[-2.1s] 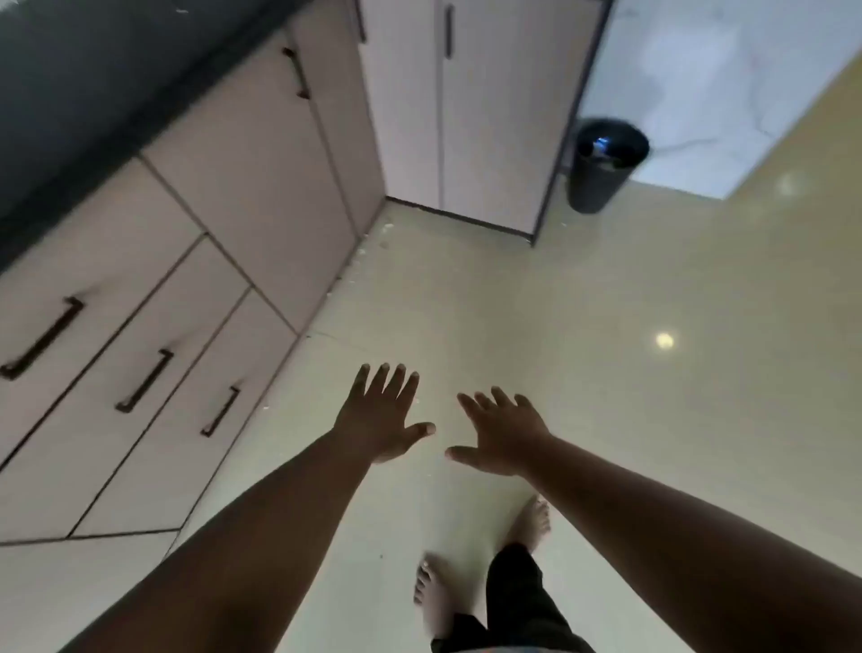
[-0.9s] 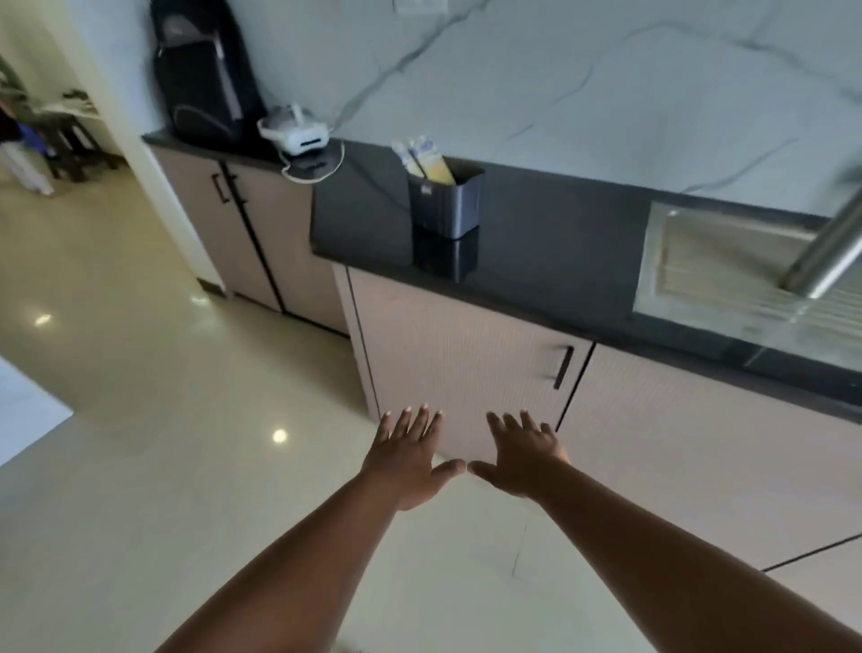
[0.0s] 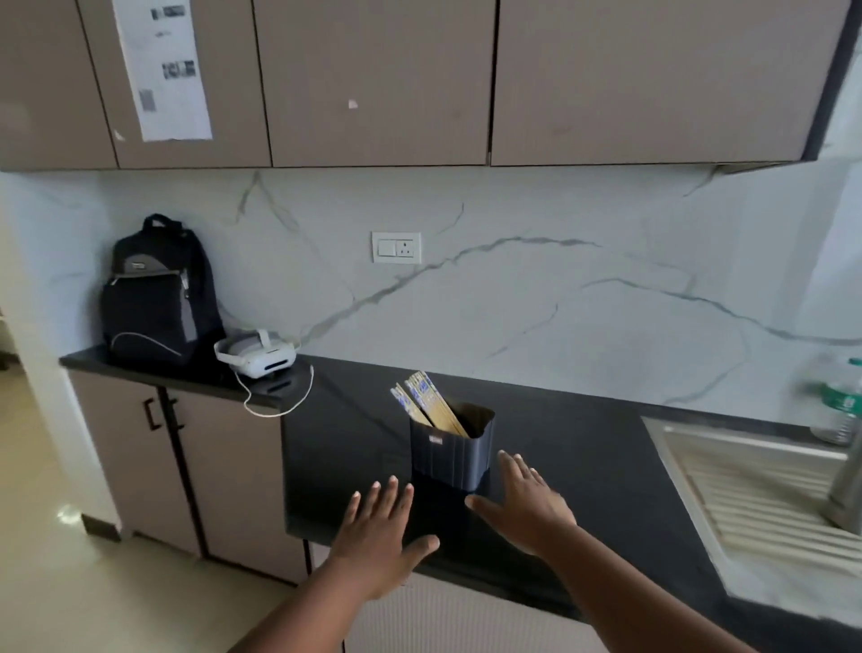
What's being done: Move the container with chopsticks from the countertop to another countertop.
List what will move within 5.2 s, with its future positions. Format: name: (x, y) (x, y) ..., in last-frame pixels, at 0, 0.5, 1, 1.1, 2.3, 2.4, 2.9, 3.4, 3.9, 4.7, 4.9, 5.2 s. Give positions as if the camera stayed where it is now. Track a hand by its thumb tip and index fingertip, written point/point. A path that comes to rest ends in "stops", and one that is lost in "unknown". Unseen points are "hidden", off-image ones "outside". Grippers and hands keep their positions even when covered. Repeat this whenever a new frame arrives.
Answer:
bunch of wooden chopsticks: (431, 408) (434, 412) (427, 415) (417, 419) hidden hidden hidden hidden hidden hidden hidden hidden
left hand: (434, 532)/(407, 478) (433, 419)/(394, 414) (431, 425)/(424, 415) (424, 431)/(417, 423) unknown
right hand: (465, 496)/(501, 445) (467, 409)/(499, 400) (470, 434)/(476, 409) (462, 437)/(466, 417) unknown

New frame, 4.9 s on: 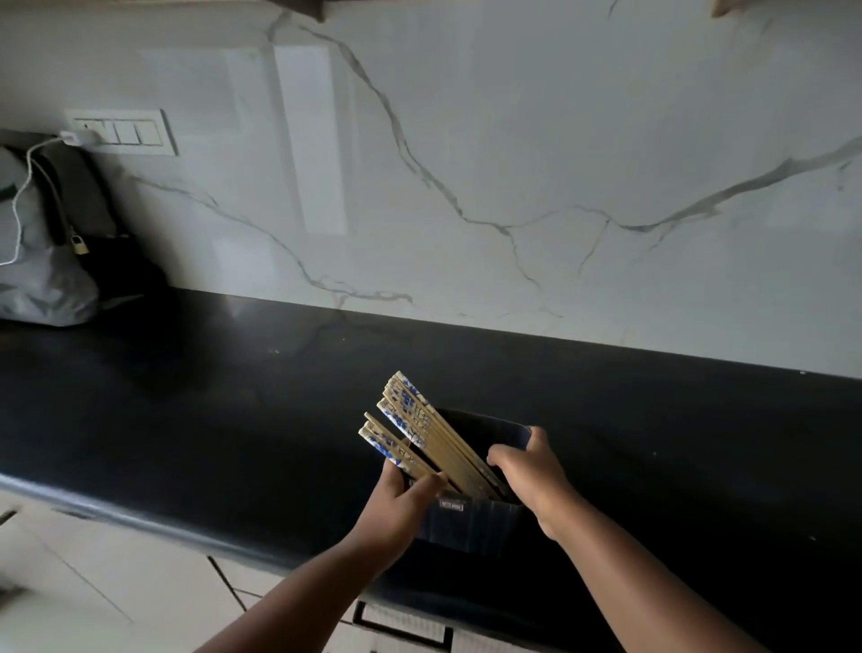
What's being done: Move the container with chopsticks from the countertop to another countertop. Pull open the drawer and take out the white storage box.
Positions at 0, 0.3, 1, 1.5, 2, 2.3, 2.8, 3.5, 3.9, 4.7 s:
dark gray ribbed container: (469, 487) (466, 457) (457, 436) stops
bunch of wooden chopsticks: (426, 442) (421, 417) (412, 388) stops
drawer with black handle: (401, 625) (401, 625) (401, 625) (401, 625) (404, 624) (398, 641) outside outside outside outside
left hand: (437, 481)/(435, 457) (436, 450)/(427, 430) (377, 504)/(366, 442) (372, 519)/(363, 457) (371, 520)/(363, 460) (370, 518)/(363, 461) (369, 516)/(363, 461) (368, 513)/(361, 461) (369, 513)/(361, 462) (353, 545)/(362, 484)
right hand: (491, 451)/(505, 435) (486, 419)/(499, 412) (408, 566)/(409, 532) (413, 645)/(412, 634) (416, 638)/(407, 622) outside/(403, 645) outside outside outside outside

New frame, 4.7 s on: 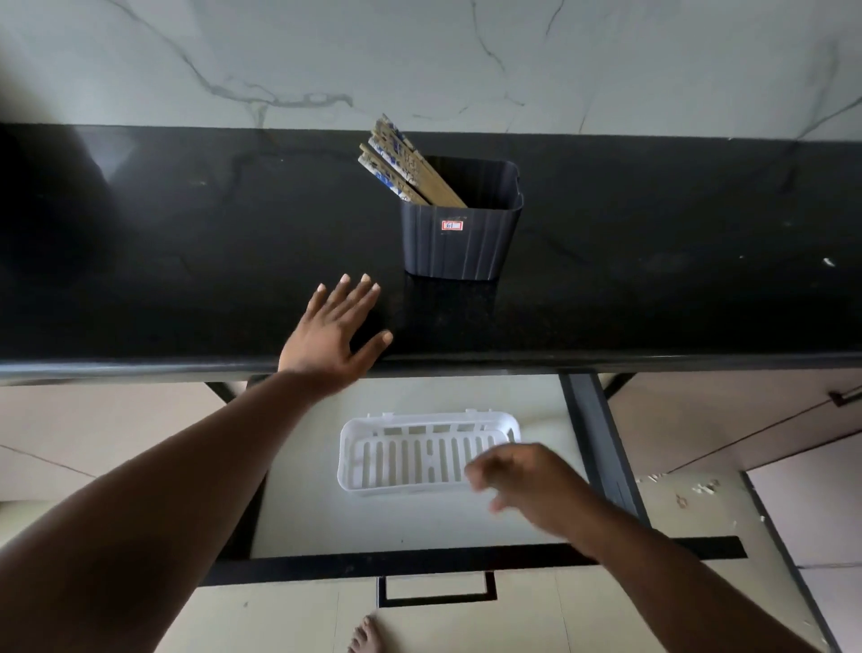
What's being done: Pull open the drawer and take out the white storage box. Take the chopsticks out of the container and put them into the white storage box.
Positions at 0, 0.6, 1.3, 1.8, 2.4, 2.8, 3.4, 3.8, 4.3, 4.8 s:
dark gray ribbed container: (459, 221) (459, 221) (459, 221) (459, 221) (445, 242) (395, 251) (275, 171) stops
bunch of wooden chopsticks: (408, 168) (408, 168) (408, 168) (408, 168) (398, 205) (365, 227) (354, 226) stops
pair of blue-patterned wooden chopsticks: hidden hidden hidden hidden hidden hidden (316, 230) (324, 226) (420, 92) outside
left hand: (386, 331)/(373, 284) (374, 427)/(356, 400) (408, 398)/(421, 398) (369, 167)/(374, 187) (421, 238)/(413, 233) (400, 292)/(358, 230) (371, 321)/(326, 246) (388, 327)/(358, 266) (357, 306)/(306, 230) outside/(391, 10)
right hand: (474, 468)/(463, 479) (510, 448)/(503, 414) (488, 411)/(499, 404) (506, 184)/(532, 188) (482, 207)/(491, 214) (458, 244)/(487, 204) (307, 239)/(329, 230) (325, 231)/(338, 231) outside outside

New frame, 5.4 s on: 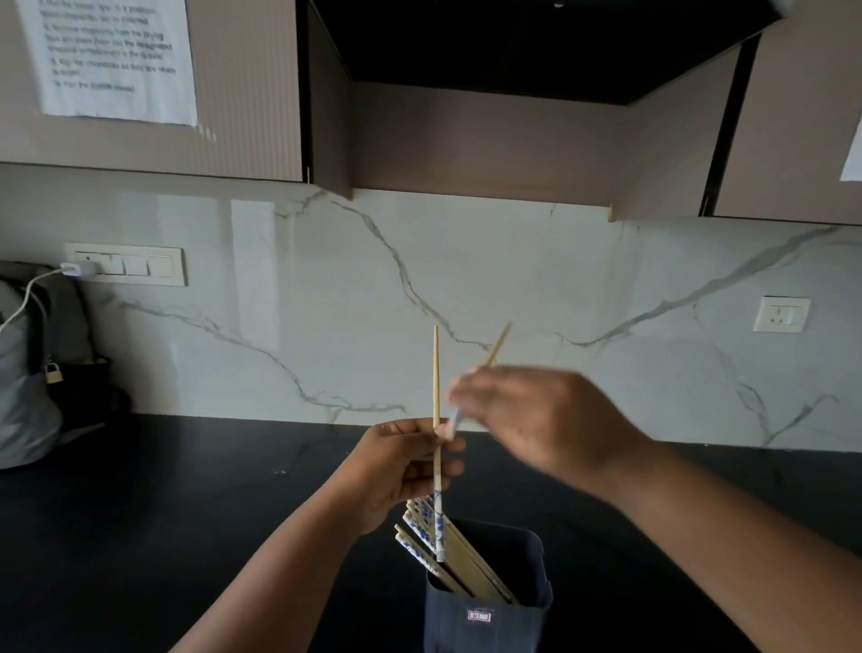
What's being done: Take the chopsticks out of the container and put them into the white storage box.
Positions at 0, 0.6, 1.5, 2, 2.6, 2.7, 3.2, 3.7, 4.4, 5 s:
pair of blue-patterned wooden chopsticks: (447, 424) (457, 460) (474, 532) outside outside outside outside outside stops
pair of blue-patterned wooden chopsticks: hidden hidden hidden hidden hidden hidden hidden hidden (420, 535) (489, 423)
left hand: (442, 437)/(458, 437) (463, 453)/(471, 448) (436, 523)/(423, 492) (398, 624)/(368, 569) (399, 622)/(370, 567) (399, 621)/(370, 568) (398, 623)/(371, 567) (398, 623)/(370, 566) (396, 622)/(368, 564) (502, 419)/(505, 398)
right hand: (471, 406)/(450, 391) (464, 526)/(450, 529) (463, 544)/(458, 542) outside outside outside outside (447, 601)/(446, 602) (416, 546)/(431, 557) (482, 346)/(484, 344)

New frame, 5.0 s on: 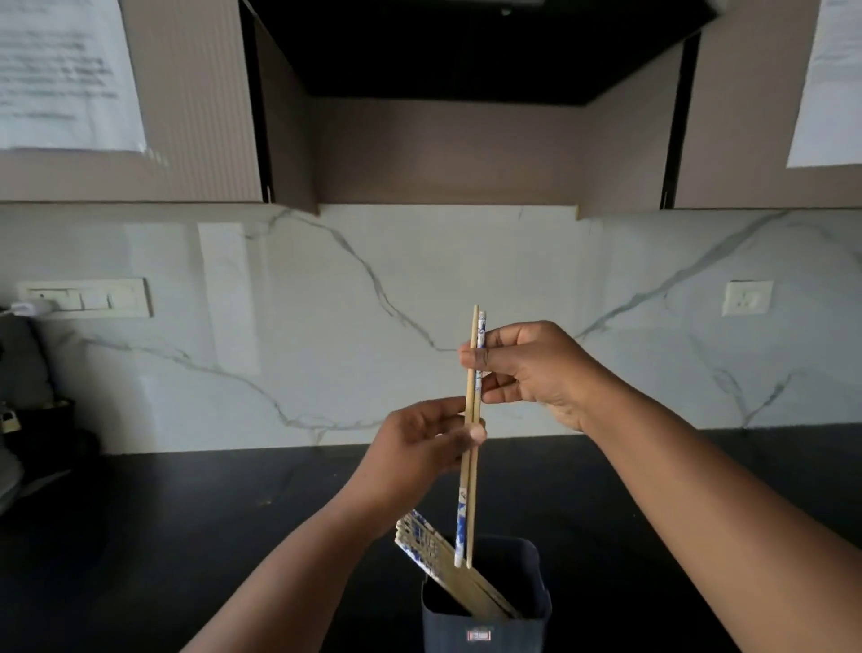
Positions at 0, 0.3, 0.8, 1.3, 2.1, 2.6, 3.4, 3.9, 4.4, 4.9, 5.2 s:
pair of blue-patterned wooden chopsticks: (470, 436) (471, 409) (475, 450) (466, 466) (459, 487) outside outside outside outside stops
left hand: (483, 431)/(485, 408) (459, 432)/(461, 421) (468, 416)/(480, 413) (462, 442)/(469, 431) (455, 463)/(462, 457) (361, 541)/(357, 570) (381, 646)/(357, 600) stops
right hand: (457, 358)/(459, 355) (480, 314)/(473, 297) (490, 511)/(463, 508) (504, 530)/(478, 531) (459, 543)/(458, 542) outside outside outside outside (448, 570)/(448, 572) (433, 582)/(445, 568)

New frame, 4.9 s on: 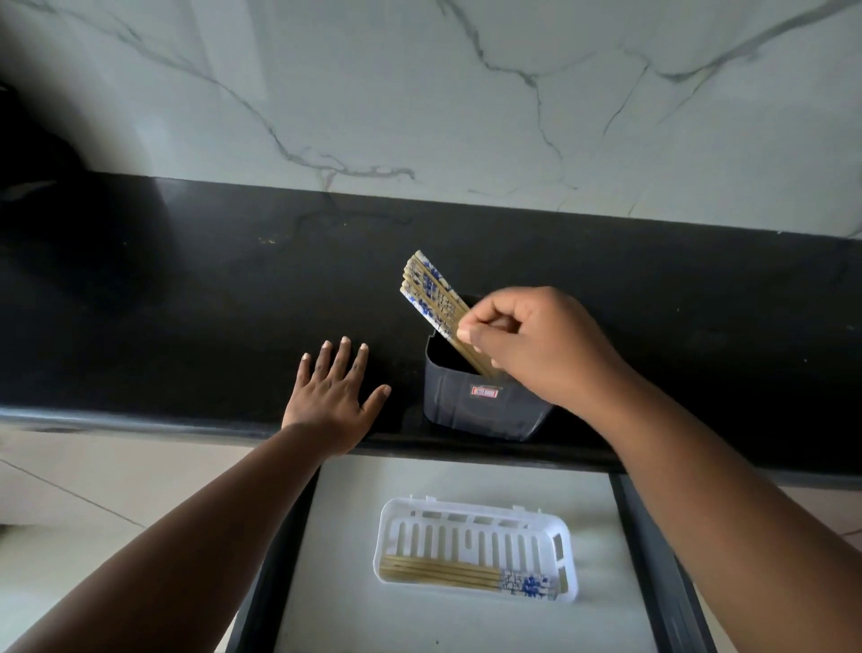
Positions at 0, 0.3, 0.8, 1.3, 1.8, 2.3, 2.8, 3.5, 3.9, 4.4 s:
pair of blue-patterned wooden chopsticks: hidden (440, 325) (437, 310) (519, 210) (530, 146) (482, 125) (489, 330) (469, 537) (461, 545) (459, 545)
left hand: (384, 384)/(361, 341) (383, 383)/(361, 340) (383, 383)/(360, 339) (384, 385)/(354, 337) (519, 227)/(553, 182) (502, 39)/(487, 67) (413, 112)/(417, 171) (384, 375)/(351, 334) stops
right hand: (463, 329)/(462, 331) (442, 339)/(458, 328) (454, 324)/(463, 317) (506, 189)/(528, 209) (558, 43)/(537, 88) (484, 165)/(476, 166) (472, 348)/(477, 341) (502, 538)/(502, 545) (492, 543)/(489, 551) (489, 550)/(481, 541)

